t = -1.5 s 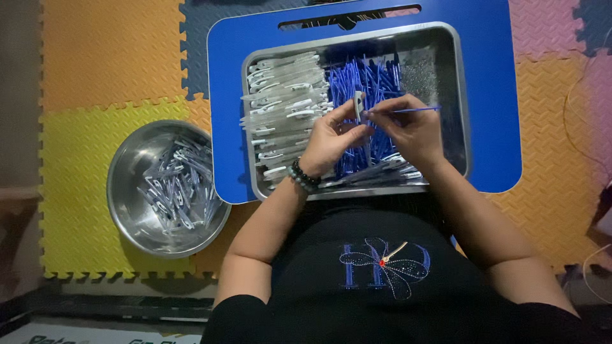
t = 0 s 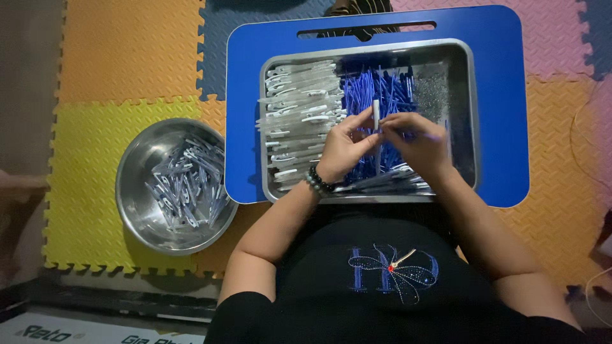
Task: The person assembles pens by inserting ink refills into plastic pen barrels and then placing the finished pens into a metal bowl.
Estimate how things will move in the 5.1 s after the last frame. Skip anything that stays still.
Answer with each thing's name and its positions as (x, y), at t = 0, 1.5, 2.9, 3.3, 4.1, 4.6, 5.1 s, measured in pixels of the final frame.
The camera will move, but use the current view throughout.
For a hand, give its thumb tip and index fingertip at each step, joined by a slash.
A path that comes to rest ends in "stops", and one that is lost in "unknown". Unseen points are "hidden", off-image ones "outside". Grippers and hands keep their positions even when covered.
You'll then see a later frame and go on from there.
clear pen barrel with white clip: (377, 136) (383, 150) (379, 136) stops
blue ink refill: (416, 133) hidden (416, 115) (414, 118) (413, 124) (418, 119) (403, 140)
left hand: (381, 136)/(372, 105) (388, 154)/(391, 125) (381, 137)/(378, 106) stops
right hand: (378, 127)/(385, 127) (399, 110)/(400, 116) (390, 125)/(396, 114) (384, 125)/(393, 120) (381, 125)/(389, 125) (381, 123)/(390, 124) (377, 130)/(380, 134)

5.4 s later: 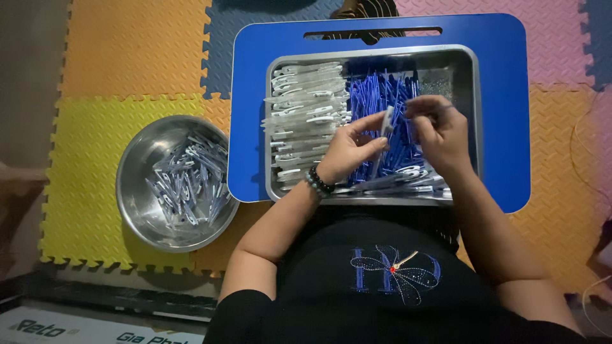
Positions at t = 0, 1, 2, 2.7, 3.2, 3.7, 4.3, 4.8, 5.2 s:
clear pen barrel with white clip: (381, 143) (382, 140) (378, 139) (381, 139) (382, 137) (381, 135) (388, 148) (381, 153) (369, 157)
blue ink refill: (430, 110) (438, 102) (436, 113) (424, 128) (417, 140) (428, 120) (443, 96) (484, 82) hidden
left hand: (387, 141)/(385, 111) (383, 142)/(383, 110) (377, 125)/(382, 112) (383, 130)/(386, 110) (383, 133)/(381, 108) (383, 131)/(382, 108) (388, 145)/(393, 122) (383, 153)/(392, 125) (371, 154)/(374, 118)
right hand: (415, 116)/(409, 105) (415, 108)/(419, 91) (412, 115)/(414, 112) (387, 129)/(396, 125) (385, 128)/(392, 133) (384, 133)/(384, 136) (400, 103)/(400, 109) (459, 67)/(458, 80) (388, 135)/(390, 123)

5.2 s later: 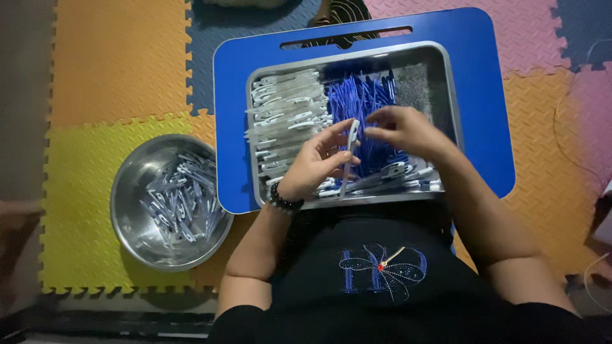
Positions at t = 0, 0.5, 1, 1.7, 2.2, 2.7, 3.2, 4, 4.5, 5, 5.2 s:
clear pen barrel with white clip: (348, 157) (355, 177) (343, 164) (284, 146) (293, 163) hidden hidden hidden hidden hidden hidden
clear pen barrel with white clip: hidden hidden hidden hidden hidden hidden (359, 147) (361, 148) (365, 149) (368, 154) (372, 156)
blue ink refill: hidden (370, 133) (368, 154) hidden hidden (430, 88) (409, 112) (401, 134) (395, 156) hidden hidden
left hand: (349, 154)/(350, 119) (357, 168)/(365, 147) (353, 148)/(356, 152) (283, 153)/(295, 142) (304, 165)/(307, 157) (366, 179)/(374, 178) (362, 151)/(356, 125) (366, 153)/(359, 130) (371, 154)/(364, 134) (373, 159)/(368, 133) (375, 168)/(373, 141)
right hand: (366, 134)/(367, 122) (376, 110)/(366, 118) (366, 128)/(364, 139) (409, 93)/(416, 87) (428, 83)/(430, 93) (415, 99)/(416, 93) (381, 131)/(387, 121) (367, 138)/(377, 134) (373, 145)/(372, 137) (383, 122)/(385, 106) (379, 123)/(378, 124)

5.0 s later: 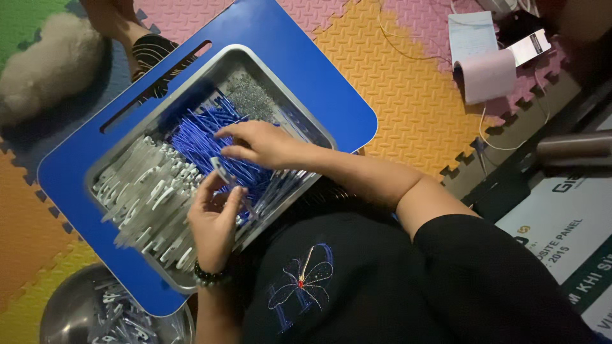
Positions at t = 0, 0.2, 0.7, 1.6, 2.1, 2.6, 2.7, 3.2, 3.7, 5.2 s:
clear pen barrel with white clip: (234, 186) (241, 184) (244, 190) (237, 216) (234, 225) (234, 232) (242, 223) (228, 233) (184, 242) hidden
blue ink refill: hidden hidden hidden hidden (236, 161) (237, 157) (236, 159) (235, 160) (260, 90) (250, 115)
left hand: (240, 188)/(221, 168) (250, 192)/(233, 170) (252, 202)/(240, 178) (230, 192)/(231, 184) (227, 200)/(228, 190) (227, 207)/(228, 194) (230, 205)/(231, 194) (223, 207)/(226, 195) (194, 244)/(191, 228) (246, 232)/(239, 225)
right hand: (222, 154)/(216, 136) (219, 156)/(222, 156) (221, 129)/(219, 130) (226, 179)/(232, 185) (227, 163)/(226, 171) (226, 150)/(226, 157) (225, 153)/(226, 162) (227, 151)/(226, 165) (245, 96)/(243, 101) (241, 111)/(245, 121)

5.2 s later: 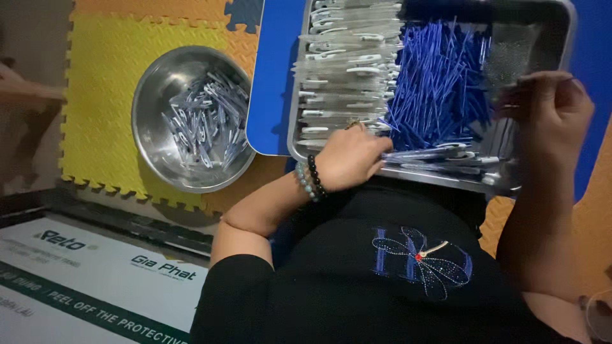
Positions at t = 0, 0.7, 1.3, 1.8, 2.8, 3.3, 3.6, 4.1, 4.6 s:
clear pen barrel with white clip: hidden (412, 111) (413, 122) (410, 121) (410, 118) (412, 131) (413, 134) (398, 142) (409, 152)
blue ink refill: (540, 84) (489, 101) (476, 109) (473, 111) (458, 119) hidden hidden hidden hidden
left hand: (380, 163)/(382, 153) (408, 99)/(406, 57) (412, 103)/(420, 79) (412, 101)/(421, 81) (412, 99)/(412, 75) (419, 126)/(429, 103) (422, 128)/(434, 106) (406, 132)/(420, 103) (419, 126)/(427, 115)
right hand: (543, 72)/(520, 83) (442, 109)/(453, 99) (428, 116)/(441, 106) (427, 113)/(442, 104) (426, 102)/(432, 96) (436, 96)/(435, 96) (442, 96)/(439, 99) (479, 76)/(471, 76) (428, 107)/(415, 110)

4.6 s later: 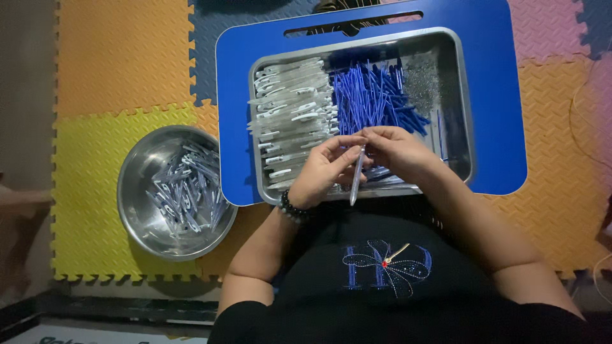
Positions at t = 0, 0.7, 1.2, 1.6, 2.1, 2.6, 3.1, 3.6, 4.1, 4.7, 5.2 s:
clear pen barrel with white clip: (358, 173) (348, 161) (343, 171) (328, 175) (301, 161) hidden hidden hidden hidden hidden hidden
blue ink refill: hidden hidden (371, 132) (386, 116) (465, 78) (466, 81) (451, 82) hidden hidden (435, 66) (466, 71)
left hand: (358, 150)/(364, 139) (352, 142)/(357, 140) (350, 148)/(354, 143) (336, 153)/(341, 139) (308, 164)/(313, 156) (232, 97)/(237, 75) (254, 95)/(256, 70) (263, 87)/(267, 61) (258, 86)/(265, 61) (275, 96)/(271, 71) (385, 166)/(380, 166)
right hand: (362, 133)/(354, 138) (369, 124)/(358, 136) (374, 124)/(365, 128) (392, 103)/(382, 110) (460, 69)/(457, 75) (462, 70)/(457, 78) (461, 68)/(449, 75) (326, 109)/(313, 104) (317, 108)/(314, 123) (427, 68)/(421, 72) (458, 70)/(461, 72)

